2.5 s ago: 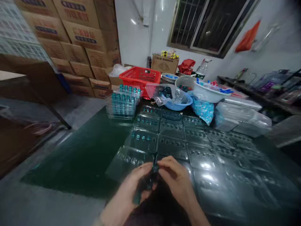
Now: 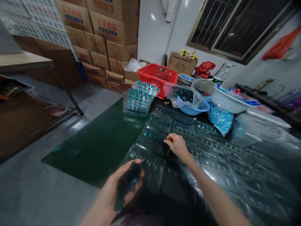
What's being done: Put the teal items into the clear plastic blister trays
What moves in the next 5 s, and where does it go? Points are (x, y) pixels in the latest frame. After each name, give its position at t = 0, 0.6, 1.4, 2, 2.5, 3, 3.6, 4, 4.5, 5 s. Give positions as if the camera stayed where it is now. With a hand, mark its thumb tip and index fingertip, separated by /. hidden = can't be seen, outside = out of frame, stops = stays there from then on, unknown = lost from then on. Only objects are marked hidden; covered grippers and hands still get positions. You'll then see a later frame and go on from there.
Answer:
bunch of teal plastic pieces: (128, 183) (134, 187) (133, 183) (133, 181) (132, 182) (124, 179) (137, 186) (135, 185) (136, 183) (137, 182)
small teal plastic piece: hidden hidden (145, 161) (144, 163) (144, 167) (158, 161) (152, 163) (150, 167) stops
left hand: (134, 162)/(140, 161) (139, 167)/(144, 157) (138, 165)/(139, 160) (138, 166)/(137, 162) (140, 166)/(138, 165) (129, 159)/(128, 161) (150, 177)/(149, 163) (151, 180)/(152, 174) (150, 179)/(148, 165) (152, 180)/(150, 167)
right hand: (166, 140)/(168, 142) (147, 167)/(145, 165) (149, 162)/(147, 159) (144, 169)/(143, 159) (147, 172)/(145, 166) (162, 160)/(159, 156) (156, 164)/(151, 161) (155, 166)/(150, 164) stops

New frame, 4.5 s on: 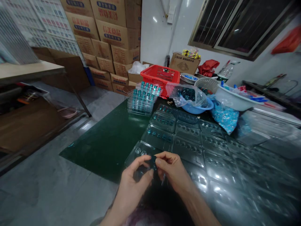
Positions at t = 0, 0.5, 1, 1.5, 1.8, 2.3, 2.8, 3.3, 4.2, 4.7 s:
bunch of teal plastic pieces: (141, 174) (141, 173) (140, 176) (111, 186) (104, 188) (115, 181) (125, 179) (128, 187) (118, 180) (125, 177)
small teal plastic piece: (153, 161) (154, 161) (154, 163) (142, 154) (136, 152) (136, 150) (137, 152) stops
small teal plastic piece: hidden hidden hidden hidden hidden hidden (135, 162) (141, 163) (143, 156) (143, 154)
left hand: (153, 170)/(152, 159) (155, 171)/(153, 161) (154, 173)/(157, 165) (123, 171)/(126, 167) (114, 169)/(116, 166) (122, 165)/(124, 163) (134, 165)/(134, 163) (139, 167)/(142, 166) (124, 161)/(128, 160) (127, 157)/(136, 157)
right hand: (157, 160)/(154, 159) (158, 159)/(154, 160) (157, 161)/(154, 158) (145, 153)/(144, 150) (139, 151)/(138, 150) (136, 150)/(136, 146) (139, 167)/(136, 160) (146, 163)/(142, 159) (145, 154)/(147, 155) (145, 153)/(144, 146)

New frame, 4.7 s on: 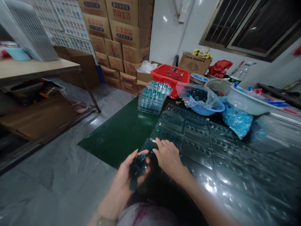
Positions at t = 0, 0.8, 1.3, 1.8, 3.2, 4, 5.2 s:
bunch of teal plastic pieces: (137, 169) (146, 169) (145, 172) (144, 177) (137, 178) (140, 174) (148, 177)
small teal plastic piece: hidden (151, 153) (150, 154) (151, 159) (162, 151) (159, 153) (159, 153)
left hand: (139, 151)/(148, 152) (148, 155)/(152, 151) (149, 157)/(151, 154) (149, 163)/(149, 162) (145, 160)/(149, 160) (144, 154)/(151, 156) (152, 159)/(156, 163)
right hand: (156, 149)/(154, 143) (157, 155)/(155, 157) (155, 155)/(154, 157) (154, 155)/(153, 160) (165, 152)/(164, 150) (160, 153)/(159, 146) (159, 161)/(156, 157)

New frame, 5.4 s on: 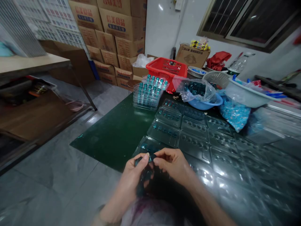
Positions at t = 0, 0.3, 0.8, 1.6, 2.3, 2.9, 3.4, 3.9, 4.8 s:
bunch of teal plastic pieces: (144, 175) (144, 176) (148, 176) (148, 177) (146, 176) (144, 183) (146, 181) (135, 174) (146, 176)
small teal plastic piece: (152, 158) (154, 161) (157, 161) (156, 163) (157, 163) (156, 168) (164, 158) (162, 154) (164, 154)
left hand: (148, 156)/(151, 161) (148, 156)/(152, 162) (153, 158)/(155, 162) (155, 162)/(155, 160) (156, 166)/(156, 167) (152, 165)/(153, 168) (154, 162)/(156, 166) (144, 155)/(146, 154) (157, 166)/(154, 162)
right hand: (155, 160)/(153, 159) (159, 160)/(155, 163) (160, 160)/(155, 160) (161, 162)/(156, 163) (162, 162)/(156, 165) (161, 172)/(157, 163) (168, 160)/(165, 155) (165, 154)/(163, 153) (162, 164)/(160, 168)

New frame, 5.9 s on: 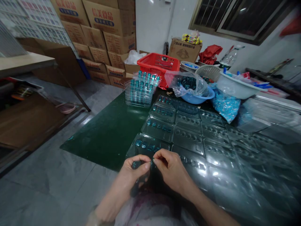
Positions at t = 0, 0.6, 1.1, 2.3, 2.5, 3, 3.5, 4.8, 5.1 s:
bunch of teal plastic pieces: (138, 174) (134, 176) (137, 178) (134, 169) (134, 168) (134, 169) (137, 168) (153, 165) (152, 168)
small teal plastic piece: (152, 162) (150, 172) (153, 169) (165, 152) (163, 152) (163, 149) hidden hidden hidden
left hand: (150, 162)/(150, 162) (148, 170)/(146, 170) (150, 166)/(149, 168) (141, 153)/(144, 153) (140, 153)/(144, 152) (141, 153)/(144, 152) (143, 153)/(146, 151) (164, 154)/(163, 148) (164, 155)/(164, 150)
right hand: (158, 160)/(155, 164) (157, 170)/(156, 174) (157, 168)/(157, 171) (167, 153)/(166, 151) (164, 153)/(164, 152) (165, 152)/(160, 144) (156, 151)/(158, 151) (167, 155)/(166, 155) (169, 156)/(166, 159)

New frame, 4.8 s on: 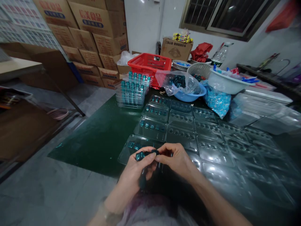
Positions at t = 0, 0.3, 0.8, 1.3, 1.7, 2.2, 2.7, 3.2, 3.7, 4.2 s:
bunch of teal plastic pieces: (143, 168) (142, 170) (143, 172) (145, 171) (148, 179) (155, 188) (143, 176) (147, 174) (152, 180) (152, 178)
small teal plastic piece: (155, 153) (156, 155) (157, 157) (154, 157) (160, 166) (168, 180) (170, 154) (169, 154) (168, 154) (165, 155)
left hand: (154, 155)/(154, 149) (155, 156)/(155, 151) (154, 159)/(156, 156) (155, 157)/(156, 155) (159, 164)/(161, 169) (171, 178)/(170, 187) (153, 158)/(158, 164) (151, 155)/(160, 161) (157, 160)/(163, 163) (152, 155)/(164, 164)
right hand: (157, 156)/(157, 156) (159, 157)/(157, 160) (159, 162)/(157, 165) (159, 164)/(157, 163) (166, 171)/(162, 165) (174, 185)/(171, 181) (173, 154)/(170, 153) (172, 156)/(168, 152) (171, 155)/(168, 155) (166, 161)/(161, 154)

